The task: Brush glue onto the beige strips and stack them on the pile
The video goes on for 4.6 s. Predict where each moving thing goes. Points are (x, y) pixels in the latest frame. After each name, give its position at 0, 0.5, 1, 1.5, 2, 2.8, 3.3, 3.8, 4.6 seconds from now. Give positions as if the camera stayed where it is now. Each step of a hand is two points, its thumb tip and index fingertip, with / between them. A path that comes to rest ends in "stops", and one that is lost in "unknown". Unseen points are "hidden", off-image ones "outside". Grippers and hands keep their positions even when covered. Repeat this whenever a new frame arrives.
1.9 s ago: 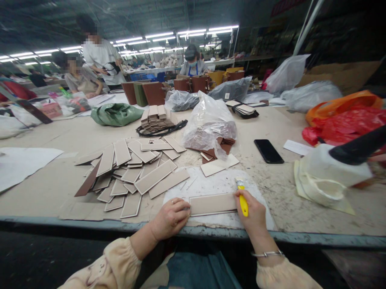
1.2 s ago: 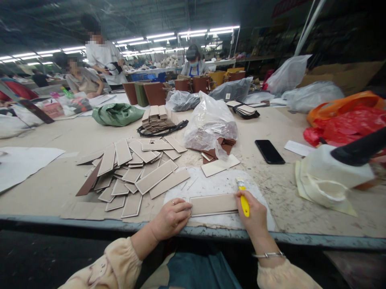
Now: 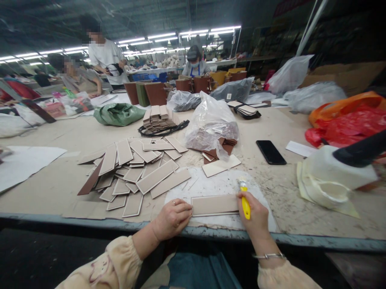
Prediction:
yellow-handled glue brush: (245, 204) (244, 204) (245, 204) (245, 205) (244, 206) (227, 207) (256, 207) stops
left hand: (189, 216)/(194, 216) (190, 216)/(195, 217) (190, 216)/(195, 216) (189, 216)/(194, 217) (189, 215)/(194, 216) (190, 215)/(195, 215) (204, 211)/(205, 200) (231, 215)/(229, 205) (232, 216)/(230, 203)
right hand: (240, 199)/(238, 196) (240, 200)/(237, 196) (240, 199)/(237, 196) (241, 199)/(238, 198) (241, 200)/(239, 198) (222, 206)/(221, 199) (248, 215)/(249, 203) stops

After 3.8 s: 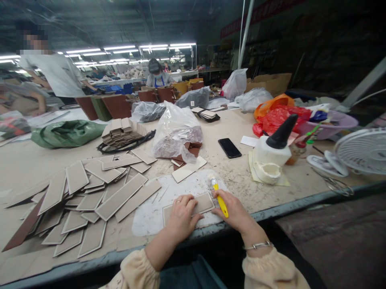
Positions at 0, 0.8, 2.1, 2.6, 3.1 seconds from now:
left hand: (201, 215)/(198, 206) (202, 215)/(199, 203) (203, 215)/(200, 205) (203, 214)/(200, 205) (170, 225)/(177, 217)
right hand: (215, 209)/(214, 199) (215, 207)/(214, 199) (215, 206)/(214, 199) (209, 200)/(210, 198) (209, 200)/(210, 197)

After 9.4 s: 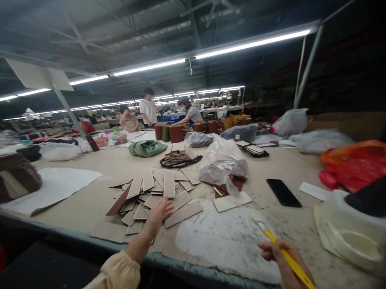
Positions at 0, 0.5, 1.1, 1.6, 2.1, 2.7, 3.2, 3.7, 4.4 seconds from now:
yellow-handled glue brush: hidden (307, 262) outside (301, 285) (298, 283) (284, 279) (300, 282) (291, 283) (281, 278)
left hand: (168, 197)/(169, 199) (213, 242)/(212, 243) (214, 246)/(214, 248) (256, 265)/(270, 271) (267, 272)/(278, 283) (246, 272)/(257, 281) (239, 261)/(251, 266) (255, 274)/(271, 288) (253, 266)/(261, 281)

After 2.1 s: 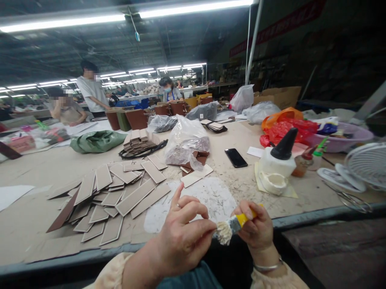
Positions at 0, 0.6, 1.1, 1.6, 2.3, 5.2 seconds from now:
yellow-handled glue brush: (238, 222) (228, 224) (239, 221) (233, 224) (226, 223) hidden
left hand: (210, 225)/(217, 230) (195, 231)/(202, 235) (187, 225)/(196, 226) (202, 230)/(212, 236) (200, 224)/(206, 234) outside/(133, 287)
right hand: (250, 202)/(251, 219) (240, 204)/(240, 221) (250, 205)/(251, 220) (244, 203)/(245, 220) (239, 204)/(239, 220) unknown

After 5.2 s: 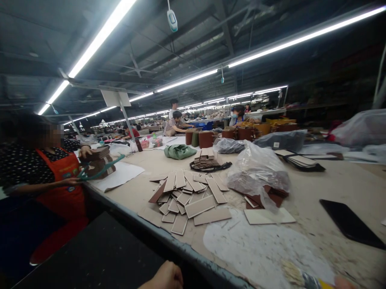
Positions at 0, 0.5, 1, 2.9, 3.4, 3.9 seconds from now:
left hand: outside outside outside (213, 239)/(213, 239) unknown

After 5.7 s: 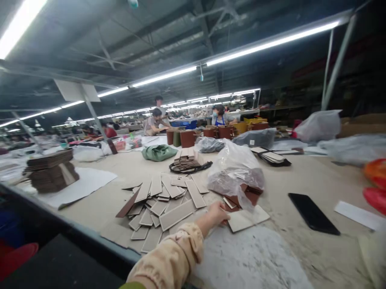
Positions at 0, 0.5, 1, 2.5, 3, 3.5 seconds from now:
yellow-handled glue brush: hidden hidden outside (235, 257) (262, 265) (294, 275)
cream rectangular strip: (248, 218) (213, 250) (240, 268) (232, 265) (236, 266) (240, 268)
left hand: (231, 220)/(225, 210) (187, 239)/(186, 235) (212, 250)/(210, 246) (206, 267)/(213, 272) stops

